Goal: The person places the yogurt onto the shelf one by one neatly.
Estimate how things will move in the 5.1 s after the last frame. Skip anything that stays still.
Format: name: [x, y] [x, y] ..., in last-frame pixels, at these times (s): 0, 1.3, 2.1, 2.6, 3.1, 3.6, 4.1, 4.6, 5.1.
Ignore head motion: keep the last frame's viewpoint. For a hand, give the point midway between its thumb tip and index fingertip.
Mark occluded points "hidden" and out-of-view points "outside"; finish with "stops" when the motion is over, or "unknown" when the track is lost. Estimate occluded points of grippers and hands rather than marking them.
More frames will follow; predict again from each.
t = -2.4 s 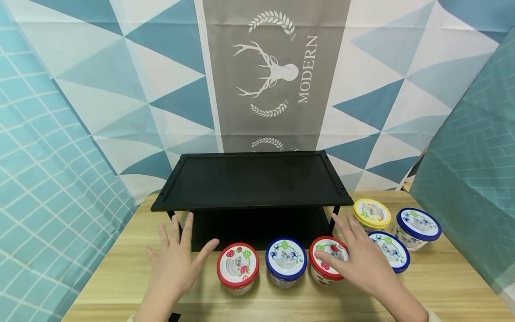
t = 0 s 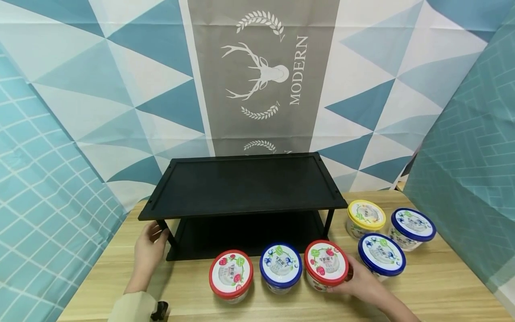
red-lidded strawberry yogurt tub: [326, 265] [329, 262] [340, 250] [346, 244] [350, 234] [348, 225] [344, 217] [340, 209] [331, 200]
right hand: [331, 273] [331, 266] [341, 252] [346, 246] [352, 235] [351, 225] [346, 214] [341, 207] [331, 197]

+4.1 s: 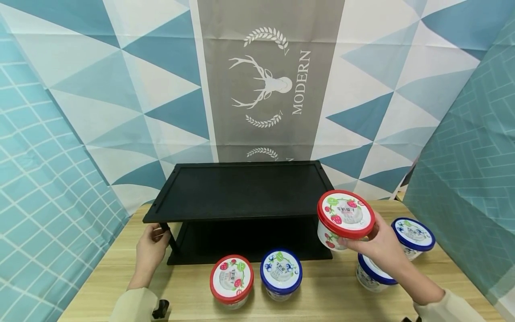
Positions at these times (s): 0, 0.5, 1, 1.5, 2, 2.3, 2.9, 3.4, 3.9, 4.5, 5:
red-lidded strawberry yogurt tub: [344, 220] [340, 212] [332, 202] [322, 195] [315, 191] [310, 189] [298, 187] [288, 185] [283, 183] [274, 182] [266, 181]
right hand: [346, 220] [341, 213] [332, 203] [321, 195] [315, 191] [310, 188] [298, 188] [288, 186] [282, 182] [272, 182] [265, 181]

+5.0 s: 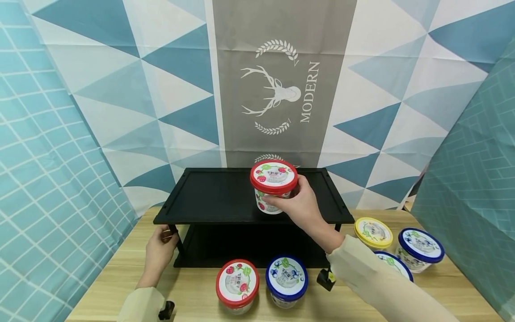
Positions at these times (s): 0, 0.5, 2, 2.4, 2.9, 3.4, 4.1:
red-lidded strawberry yogurt tub: [274, 186] [266, 187] [244, 188] [240, 189] [236, 189] [234, 189] [229, 189]
right hand: [273, 186] [265, 186] [241, 187] [238, 188] [233, 188] [231, 189] [227, 188]

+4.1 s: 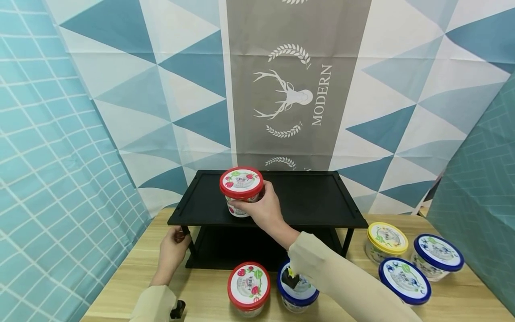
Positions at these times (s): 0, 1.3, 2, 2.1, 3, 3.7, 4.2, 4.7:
red-lidded strawberry yogurt tub: [241, 191] [232, 190] [226, 191] [225, 191] [220, 190] stops
right hand: [239, 190] [229, 189] [223, 189] [222, 189] [217, 189] unknown

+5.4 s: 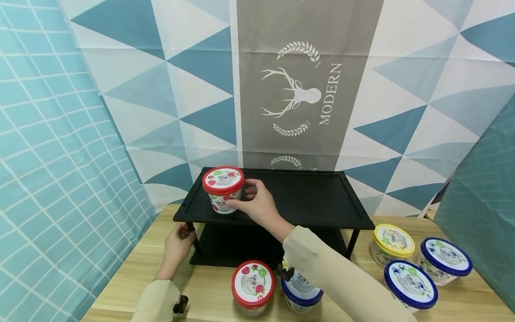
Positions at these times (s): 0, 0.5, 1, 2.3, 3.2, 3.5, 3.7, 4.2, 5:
right hand: [232, 191] [248, 190] [258, 191] [301, 204] [329, 220] [334, 228] [337, 232] [342, 246] [334, 266]

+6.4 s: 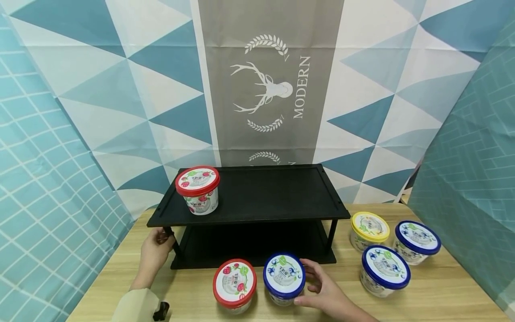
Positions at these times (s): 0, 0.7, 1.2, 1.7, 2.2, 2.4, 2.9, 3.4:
blue-lidded blueberry yogurt tub: [284, 278] [284, 279] [284, 278] [284, 278] [284, 278] [285, 278] [288, 273] [294, 270]
right hand: [295, 277] [288, 281] [285, 282] unknown

